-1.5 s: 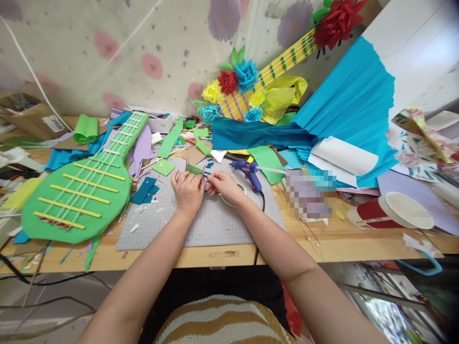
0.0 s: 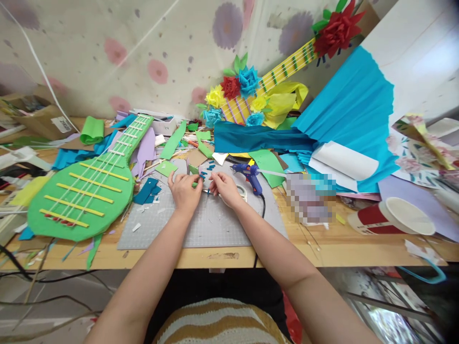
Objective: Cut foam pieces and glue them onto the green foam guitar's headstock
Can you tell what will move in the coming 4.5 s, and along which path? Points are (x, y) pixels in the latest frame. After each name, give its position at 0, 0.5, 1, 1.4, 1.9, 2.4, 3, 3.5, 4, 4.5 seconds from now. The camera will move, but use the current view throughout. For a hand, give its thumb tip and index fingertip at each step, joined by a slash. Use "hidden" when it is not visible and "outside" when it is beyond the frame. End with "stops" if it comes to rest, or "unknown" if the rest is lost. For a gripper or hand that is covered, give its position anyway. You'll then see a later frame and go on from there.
small folded green foam-covered piece: (194, 174) (200, 175) (196, 184) (197, 191) (198, 191) (192, 188) (191, 187) (193, 192) stops
left hand: (201, 178)/(202, 179) (202, 180)/(202, 177) (203, 170)/(199, 163) (201, 179)/(199, 178) (198, 179)/(196, 181) (190, 176)/(190, 177) (187, 176)/(186, 178) (189, 179)/(189, 181) stops
right hand: (211, 173)/(210, 180) (210, 178)/(209, 175) (212, 179)/(210, 175) (210, 180)/(209, 178) (213, 176)/(210, 176) (212, 185)/(210, 182) (212, 185)/(207, 184) (200, 173)/(201, 171) (200, 172)/(202, 170) (199, 172)/(200, 165)

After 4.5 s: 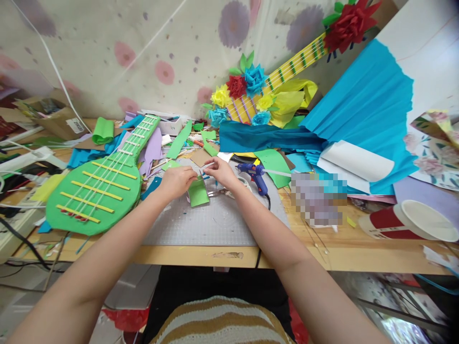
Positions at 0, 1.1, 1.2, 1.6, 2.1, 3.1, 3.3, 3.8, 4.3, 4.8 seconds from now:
blue hot glue gun: (254, 173) (254, 173) (254, 173) (253, 172) (253, 165) (221, 173) (215, 175) stops
left hand: (195, 177)/(196, 179) (193, 176)/(195, 168) (193, 176)/(193, 166) (192, 178)/(189, 169) (192, 180)/(189, 171) (191, 180)/(185, 170) stops
right hand: (204, 171)/(205, 165) (218, 175)/(219, 172) (223, 179)/(224, 177) (257, 183)/(269, 185) (246, 174)/(245, 173) unknown

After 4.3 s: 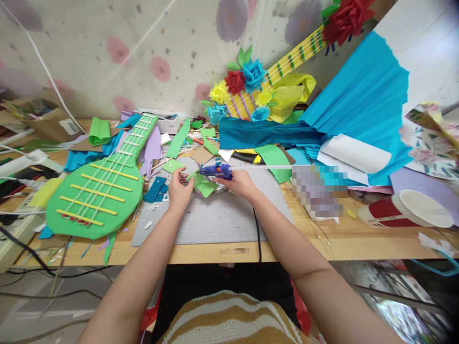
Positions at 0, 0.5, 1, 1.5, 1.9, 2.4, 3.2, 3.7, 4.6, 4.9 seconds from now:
blue hot glue gun: (217, 172) (218, 172) (215, 175) (252, 158) (253, 164) (255, 167) stops
left hand: (193, 179)/(186, 169) (193, 179)/(186, 169) (193, 179)/(186, 168) (192, 178)/(184, 168) (191, 177)/(183, 168) (195, 181)/(188, 169) (198, 182)/(188, 174) (198, 183)/(189, 175) stops
right hand: (214, 179)/(217, 174) (215, 178)/(219, 170) (212, 182)/(214, 175) (244, 165)/(247, 168) (248, 171)/(254, 173) (248, 184)/(257, 184) (211, 172)/(213, 175) stops

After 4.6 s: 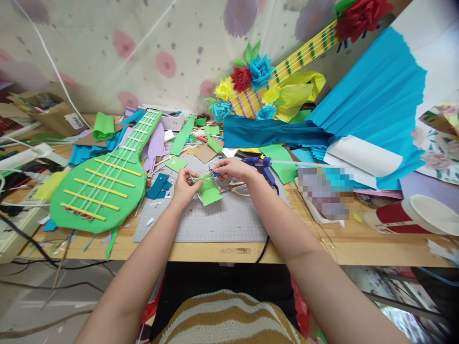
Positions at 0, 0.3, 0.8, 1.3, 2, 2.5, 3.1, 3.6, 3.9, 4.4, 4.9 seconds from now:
left hand: (202, 181)/(192, 175) (202, 182)/(192, 176) (204, 182)/(192, 175) (203, 180)/(191, 174) (202, 180)/(191, 174) (201, 180)/(190, 174) (201, 180)/(190, 174) (202, 179)/(191, 172) (204, 183)/(193, 171) (194, 179)/(189, 171) (186, 169)/(184, 167)
right hand: (213, 172)/(215, 172) (215, 173)/(215, 170) (213, 172)/(215, 170) (212, 171)/(214, 169) (210, 175)/(205, 168) (209, 176)/(204, 169) (207, 177)/(202, 162) (216, 174)/(217, 166) (216, 174)/(217, 167) (215, 174)/(216, 169) (211, 174)/(212, 172)

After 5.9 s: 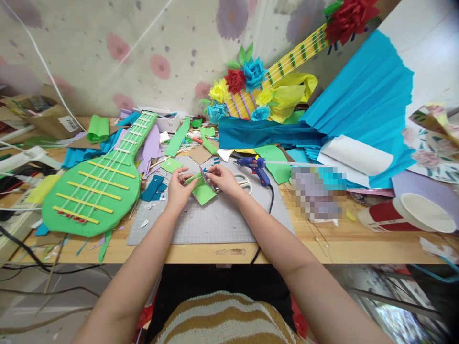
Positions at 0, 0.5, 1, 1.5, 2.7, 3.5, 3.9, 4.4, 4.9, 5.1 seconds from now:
right hand: (206, 175)/(208, 175) (208, 178)/(208, 173) (200, 179)/(205, 161) (202, 178)/(207, 162) (201, 180)/(205, 168) (205, 177)/(209, 166) (210, 175)/(214, 165) (203, 176)/(207, 164) (202, 177)/(208, 166) (222, 173)/(226, 169)

